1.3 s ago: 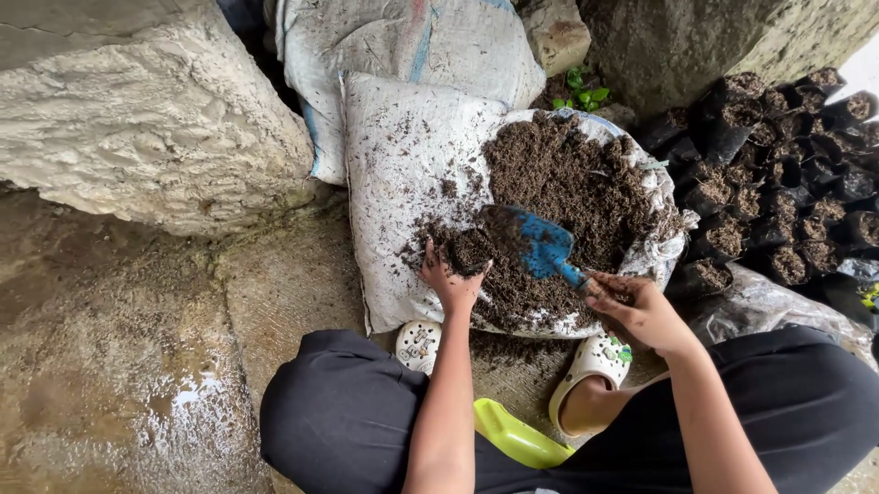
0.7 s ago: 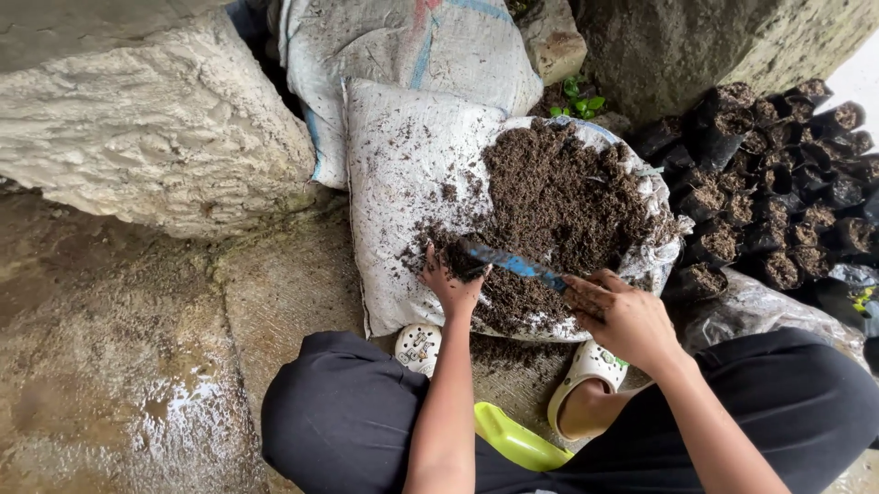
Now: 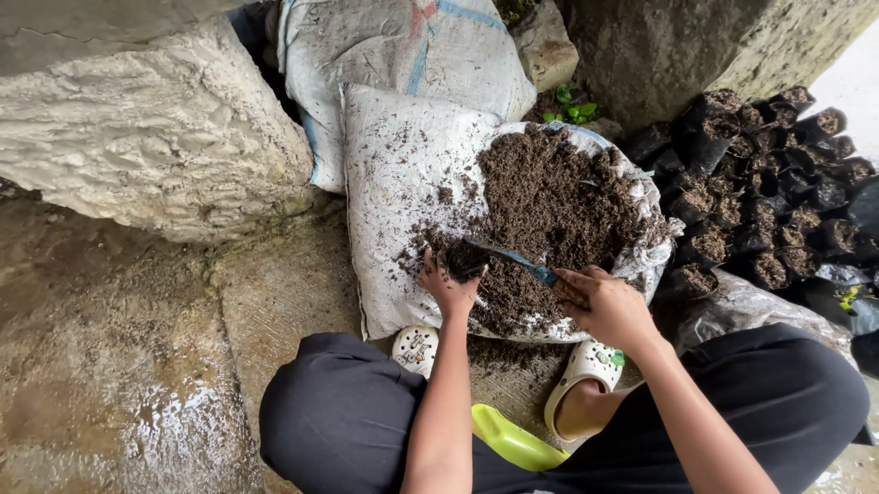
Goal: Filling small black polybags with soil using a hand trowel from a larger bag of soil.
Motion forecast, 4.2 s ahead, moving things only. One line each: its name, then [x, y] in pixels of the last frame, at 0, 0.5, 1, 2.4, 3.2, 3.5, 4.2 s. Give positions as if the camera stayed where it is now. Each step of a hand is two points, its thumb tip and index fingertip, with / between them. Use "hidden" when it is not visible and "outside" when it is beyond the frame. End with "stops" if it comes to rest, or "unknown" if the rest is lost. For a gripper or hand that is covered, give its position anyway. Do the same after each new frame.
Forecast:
blue hand trowel: [523, 263] [563, 274] hidden [563, 281] [563, 281] [563, 281] hidden
small black polybag of soil: [464, 261] [491, 261] [625, 243] [707, 162] [740, 163] stops
left hand: [480, 273]/[435, 252] [500, 275]/[466, 249] [626, 244]/[586, 211] [710, 159]/[684, 128] [577, 226]/[564, 196] [680, 269]/[684, 243] [774, 317]/[773, 295]
right hand: [568, 311]/[569, 281] [549, 312]/[565, 284] [604, 269]/[636, 237] [669, 183]/[719, 169] [759, 346]/[776, 339] [733, 408]/[746, 405] [794, 394]/[811, 406]

